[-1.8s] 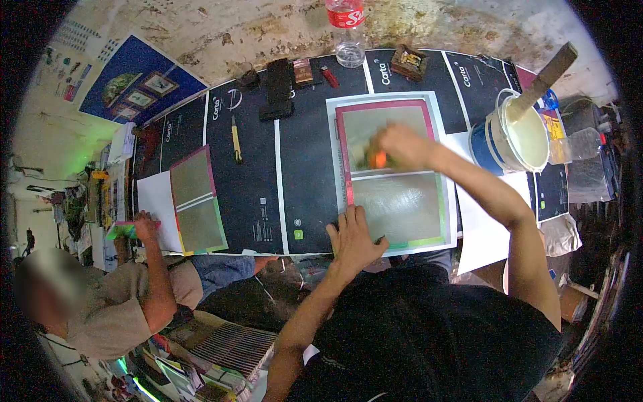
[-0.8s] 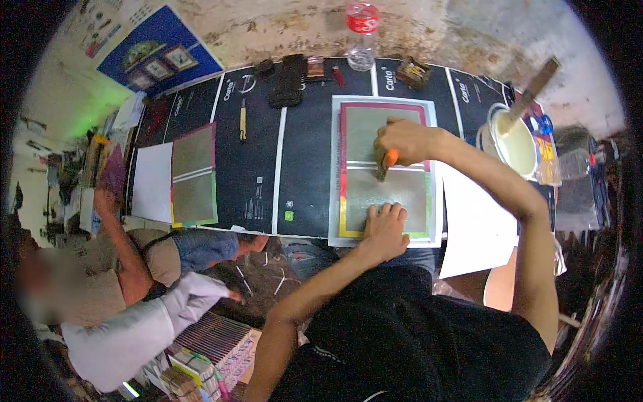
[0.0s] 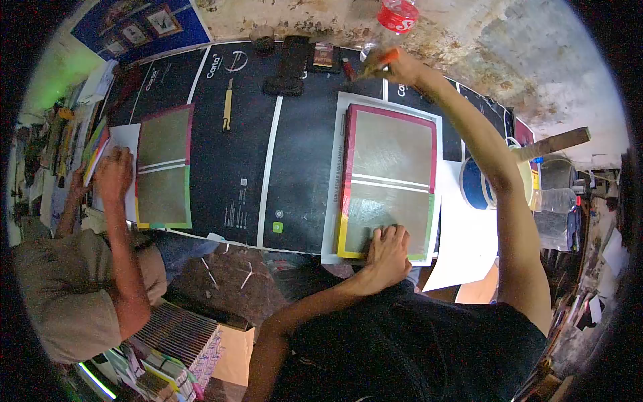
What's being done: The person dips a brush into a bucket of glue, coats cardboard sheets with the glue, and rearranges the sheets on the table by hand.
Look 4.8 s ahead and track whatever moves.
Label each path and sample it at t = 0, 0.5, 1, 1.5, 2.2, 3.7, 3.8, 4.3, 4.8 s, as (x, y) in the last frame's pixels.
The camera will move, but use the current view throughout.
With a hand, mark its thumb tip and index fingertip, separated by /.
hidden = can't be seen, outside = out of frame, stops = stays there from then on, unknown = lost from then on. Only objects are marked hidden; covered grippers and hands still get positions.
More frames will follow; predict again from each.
wide paintbrush with orange-tipped handle: (376, 64) (444, 90) (465, 152) (449, 187) (482, 266) (505, 281) (508, 289) (500, 280) (499, 278)
cardboard sheet with colourful border: (389, 182) (389, 182) (389, 182) (389, 182) (389, 182) (374, 184) (346, 178) (267, 180) (254, 170)
left hand: (406, 262)/(404, 237) (377, 243)/(368, 215) (374, 250)/(367, 217) (377, 248)/(367, 217) (373, 242)/(365, 214) (340, 170)/(325, 163) (309, 164)/(295, 161) (224, 172)/(212, 166) (284, 148)/(277, 125)
right hand: (378, 82)/(373, 72) (438, 97)/(443, 90) (459, 152)/(460, 155) (447, 189)/(452, 180) (480, 262)/(483, 259) (509, 283)/(510, 275) (510, 291)/(511, 281) (504, 288)/(508, 281) (509, 283)/(511, 277)

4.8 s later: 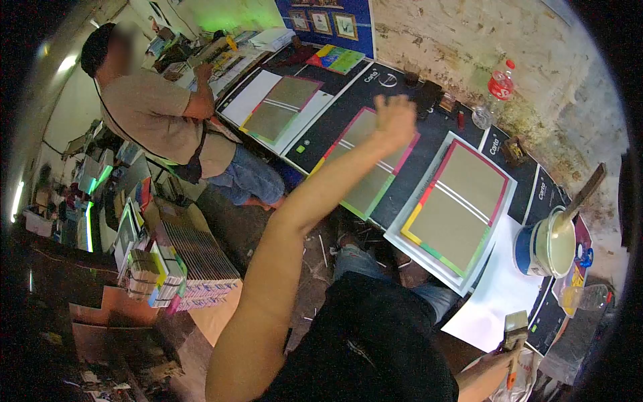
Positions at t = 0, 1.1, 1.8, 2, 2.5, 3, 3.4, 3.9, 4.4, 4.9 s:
wide paintbrush with orange-tipped handle: (515, 342) (566, 353) (523, 381) (563, 356) (592, 312) (569, 236) (574, 239) (577, 241) (584, 238) (577, 204)
wooden stirring stick: (581, 198) (581, 198) (591, 221) (581, 224) (589, 225) (600, 218) stops
left hand: (408, 121)/(409, 109) (537, 243)/(547, 185) (618, 214)/(616, 208) (610, 211)/(606, 202) (612, 220)/(613, 211) (536, 99)/(537, 93) (298, 124)/(295, 123) (301, 120)/(298, 122) (312, 192)/(319, 191) (439, 210)/(442, 210)
right hand: (523, 349)/(527, 346) (559, 370)/(566, 357) (519, 391)/(523, 384) (560, 366)/(564, 361) (587, 322)/(596, 319) (562, 235)/(568, 239) (576, 236)/(575, 238) (583, 229)/(581, 234) (589, 227)/(589, 232) (573, 197)/(576, 185)

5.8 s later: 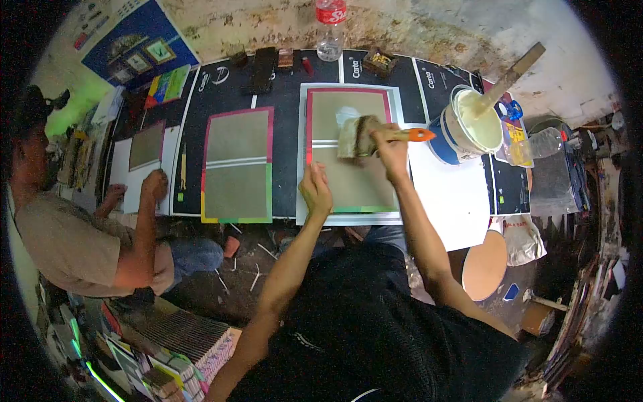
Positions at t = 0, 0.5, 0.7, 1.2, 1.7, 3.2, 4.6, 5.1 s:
wide paintbrush with orange-tipped handle: (374, 136) (372, 146) (387, 174) (366, 196) (401, 174) (418, 132) (406, 142) (378, 103)
left hand: (315, 165)/(324, 168) (303, 167)/(317, 169) (303, 168)/(316, 169) (294, 170)/(312, 170) (299, 174)/(317, 176) (314, 167)/(323, 173) stops
right hand: (372, 131)/(378, 132) (369, 140)/(377, 140) (378, 169)/(387, 170) (375, 200)/(363, 201) (397, 172)/(402, 172) (414, 125)/(422, 127) (404, 139)/(409, 137) (380, 106)/(380, 98)

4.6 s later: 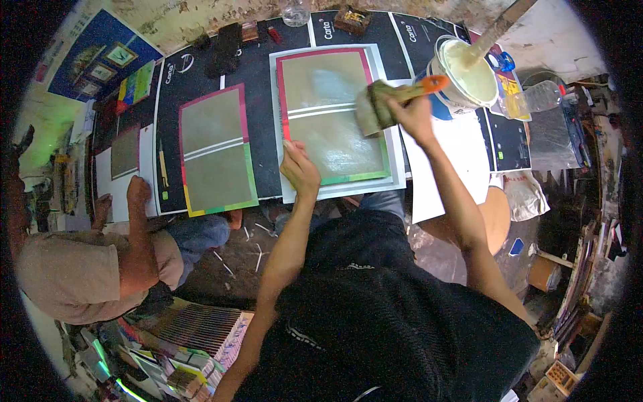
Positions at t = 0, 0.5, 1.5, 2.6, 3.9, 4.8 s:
wide paintbrush with orange-tipped handle: (390, 100) (354, 62) (319, 23) (325, 18) (278, 52) (273, 110)
left hand: (289, 142)/(303, 147) (294, 140)/(306, 147) (298, 142)/(307, 148) (299, 141)/(308, 147) (298, 141)/(307, 147) (316, 33)/(305, 56)
right hand: (387, 97)/(392, 95) (357, 64)/(356, 56) (317, 28)/(319, 21) (322, 27)/(326, 19) (283, 47)/(283, 42) (281, 111)/(266, 102)

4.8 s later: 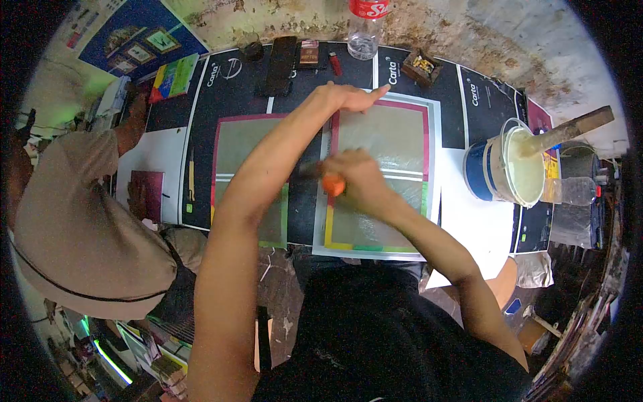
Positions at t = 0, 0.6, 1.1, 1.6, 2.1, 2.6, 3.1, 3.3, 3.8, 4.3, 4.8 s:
wide paintbrush with orange-tipped handle: (327, 176) (345, 197) (328, 242) (334, 252) (338, 263) (334, 272) (346, 268) (351, 251) (387, 284) (402, 259) (419, 245)
left hand: (389, 90)/(368, 105) (388, 94)/(367, 103) (388, 97)/(364, 103) (391, 100)/(366, 99) (392, 103)/(369, 99) (393, 107)/(370, 98) (393, 105)/(368, 96) (392, 106)/(367, 97) (355, 133)/(347, 120) (333, 266)/(329, 245) (376, 149)/(368, 143)
right hand: (335, 178)/(321, 164) (350, 210)/(345, 192) (336, 254)/(323, 236) (341, 265)/(330, 247) (345, 270)/(334, 254) (343, 278)/(334, 262) (353, 272)/(342, 262) (357, 253)/(343, 237) (387, 293)/(377, 276) (405, 264)/(391, 264) (425, 254)/(417, 248)

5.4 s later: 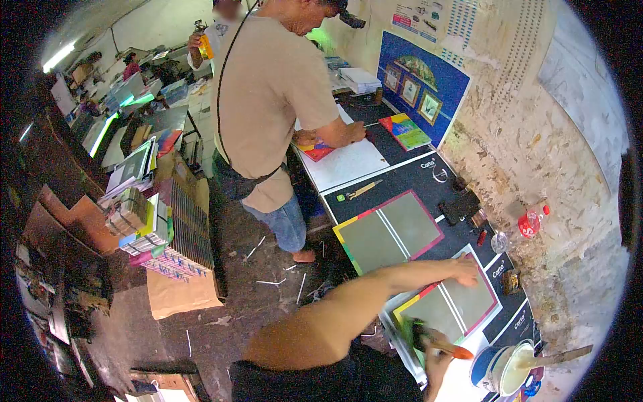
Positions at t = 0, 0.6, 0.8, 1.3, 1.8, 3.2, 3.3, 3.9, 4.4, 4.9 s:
wide paintbrush with orange-tipped handle: (430, 340) (478, 349) (483, 349) (445, 336) (479, 363) (473, 337) (482, 350) (477, 321) (521, 321) (524, 326)
left hand: (472, 287)/(469, 279) (402, 301)/(398, 286) (410, 311)/(409, 293) (408, 328)/(413, 306) (415, 321)/(418, 300) (416, 324)/(423, 299) (416, 323)/(422, 300) (420, 327)/(427, 301) (422, 339)/(434, 319) (433, 336)/(437, 319)
right hand: (423, 342)/(430, 333) (487, 350)/(488, 343) (486, 353)/(492, 346) (447, 328)/(450, 329) (487, 360)/(486, 356) (473, 332)/(473, 337) (482, 343)/(482, 349) (479, 317)/(480, 320) (526, 321)/(527, 315) (528, 320)/(526, 312)

